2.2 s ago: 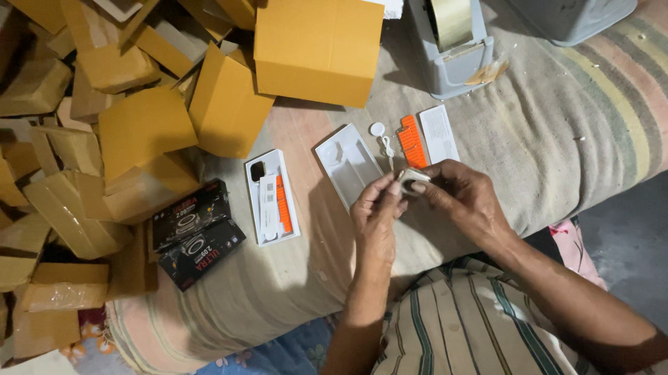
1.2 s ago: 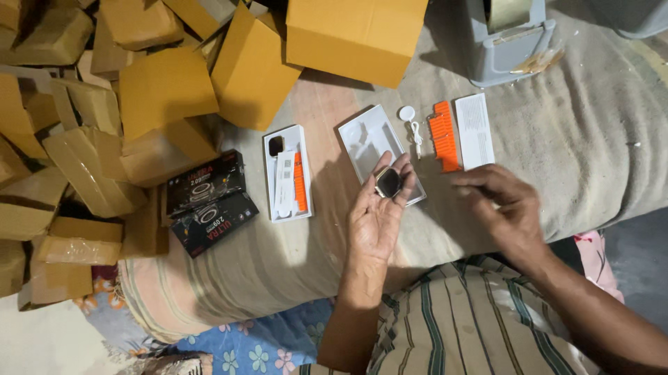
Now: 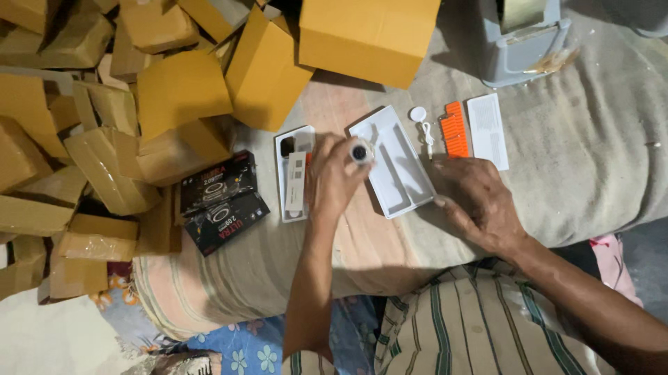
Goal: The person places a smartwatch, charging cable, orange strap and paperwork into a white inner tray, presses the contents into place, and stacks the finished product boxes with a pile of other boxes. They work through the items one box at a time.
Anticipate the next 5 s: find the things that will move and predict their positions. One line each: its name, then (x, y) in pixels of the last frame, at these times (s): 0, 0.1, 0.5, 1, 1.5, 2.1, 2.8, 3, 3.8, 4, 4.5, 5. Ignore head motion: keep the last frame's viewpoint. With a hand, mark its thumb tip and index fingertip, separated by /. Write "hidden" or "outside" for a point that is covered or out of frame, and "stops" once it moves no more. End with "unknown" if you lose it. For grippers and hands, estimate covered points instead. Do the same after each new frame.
silver smartwatch body: (360, 152) (358, 138) (364, 134) (367, 134) (373, 132) stops
piece of clear tape: hidden hidden hidden hidden hidden hidden hidden hidden hidden (537, 47) (531, 72) (531, 67)
left hand: (372, 167)/(356, 140) (367, 153)/(352, 126) (370, 149)/(361, 121) (383, 162)/(370, 138) (386, 166)/(372, 136) (347, 177)/(338, 161) (362, 198)/(364, 203) (362, 201)/(363, 201) (529, 81)/(547, 56) (530, 82)/(543, 61) (507, 74)/(536, 65) (510, 58)/(523, 67)
right hand: (439, 201)/(438, 167) (431, 208)/(433, 172) (425, 214)/(424, 183) (429, 215)/(424, 185) (430, 213)/(428, 196) (449, 205)/(445, 191) (613, 24)/(607, 23) outside/(573, 10) (547, 14)/(560, 23) (555, 32)/(554, 51) (541, 75)/(576, 51) (533, 85)/(549, 72)

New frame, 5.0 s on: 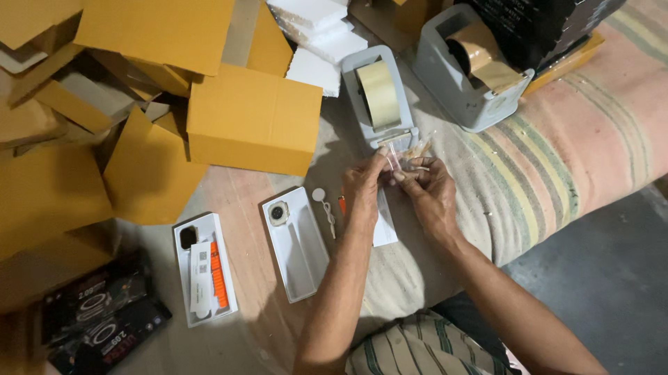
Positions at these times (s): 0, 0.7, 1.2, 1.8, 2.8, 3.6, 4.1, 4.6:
piece of clear tape: (397, 159) (402, 165) (404, 174) (318, 268) (279, 240) (282, 234) stops
left hand: (380, 153)/(392, 157) (397, 149)/(397, 149) (396, 159)/(396, 161) (306, 304)/(295, 273) (290, 287)/(276, 268) (288, 282)/(247, 256) (293, 275)/(255, 241) (297, 259)/(259, 227)
right hand: (400, 174)/(410, 163) (400, 179)/(413, 163) (403, 189)/(414, 167) (338, 266)/(336, 230) (291, 220)/(286, 185) (291, 222)/(303, 212) (294, 221)/(295, 186) (293, 223)/(295, 187)

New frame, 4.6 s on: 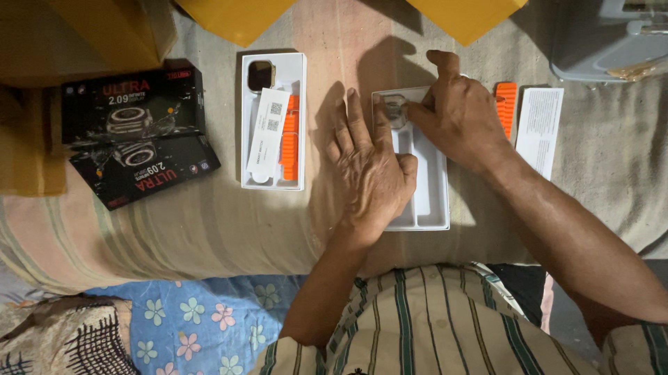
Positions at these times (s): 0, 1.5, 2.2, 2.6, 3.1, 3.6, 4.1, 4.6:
left hand: (402, 158)/(372, 97) (396, 152)/(367, 97) (388, 152)/(359, 94) (388, 158)/(365, 99) (392, 163)/(363, 107) (393, 171)/(362, 114) (422, 143)/(398, 87) (444, 144)/(419, 88)
right hand: (413, 109)/(438, 57) (410, 91)/(461, 50) (435, 125)/(435, 96) (449, 138)/(427, 127) (432, 137)/(414, 122) (431, 136)/(420, 121) (437, 148)/(441, 120) (410, 225)/(437, 173)

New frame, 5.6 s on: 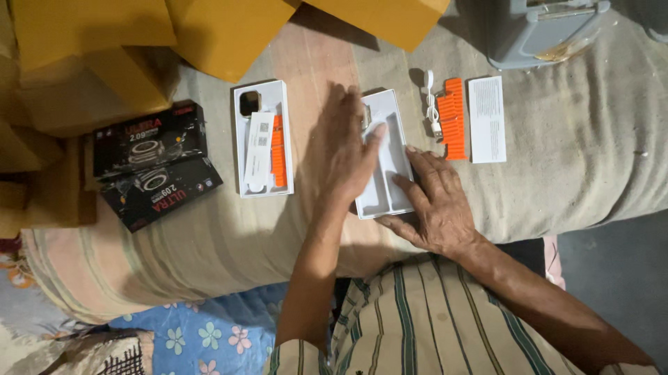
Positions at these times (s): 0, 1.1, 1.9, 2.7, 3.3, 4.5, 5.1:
white inner tray: (383, 154) (402, 159) (398, 166) (405, 170) (403, 169) (400, 179) (399, 180)
left hand: (383, 126)/(353, 88) (330, 140)/(314, 107) (327, 149)/(311, 106) (332, 151)/(315, 106) (335, 148)/(319, 106) (355, 140)/(334, 106) (354, 141)/(334, 108)
right hand: (386, 218)/(402, 176) (370, 150)/(350, 86) (342, 206)/(345, 129) (346, 209)/(353, 129) (363, 228)/(387, 153) (388, 169)/(385, 122) (393, 173)/(379, 138)

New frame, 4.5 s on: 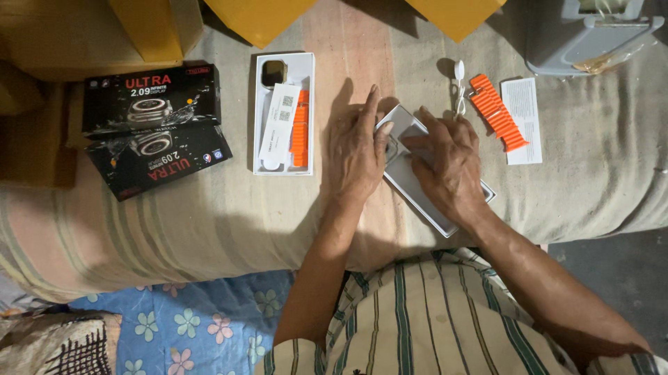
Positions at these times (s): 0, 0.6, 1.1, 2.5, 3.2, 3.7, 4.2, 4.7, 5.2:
white inner tray: (428, 171) (428, 172) (437, 165) (425, 148) (412, 138) stops
white charging cable: (459, 94) (459, 94) (459, 94) (459, 94) (459, 94) (459, 94) (467, 91) (469, 131) (471, 131)
left hand: (388, 125)/(372, 86) (387, 127)/(373, 88) (393, 112)/(380, 74) (464, 110)/(426, 57) (380, 123)/(363, 86) (399, 180)/(375, 143) (399, 181)/(377, 148) (396, 177)/(376, 149) (394, 174)/(376, 149)
right hand: (416, 160)/(423, 110) (420, 165)/(414, 126) (457, 213)/(487, 161) (432, 207)/(459, 159) (509, 166)/(508, 154) (489, 101)/(492, 95) (460, 107)/(473, 106) (457, 143)/(473, 143) (456, 148)/(471, 156)

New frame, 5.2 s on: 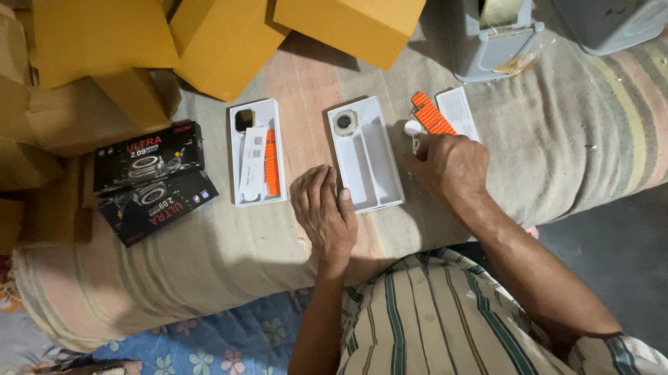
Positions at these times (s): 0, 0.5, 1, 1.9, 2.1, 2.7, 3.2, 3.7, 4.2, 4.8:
piece of clear tape: hidden hidden hidden (496, 65) (494, 72) (495, 64) (500, 76) (503, 111) (425, 159) (363, 172)
left hand: (345, 187)/(331, 169) (342, 186)/(332, 168) (474, 108)/(487, 93) (471, 85)/(493, 74) (464, 74)/(490, 70) (463, 67)/(484, 67) (508, 56)/(499, 68) (504, 100)/(501, 93) (412, 154)/(416, 137) (337, 187)/(329, 178)
right hand: (408, 157)/(425, 162) (456, 124)/(461, 119) (521, 19)/outside (516, 55)/(555, 31) (517, 59)/(555, 34) (511, 69)/(545, 45) (501, 79)/(536, 51) (510, 112)/(518, 83) (444, 171)/(428, 158) (389, 163)/(393, 165)

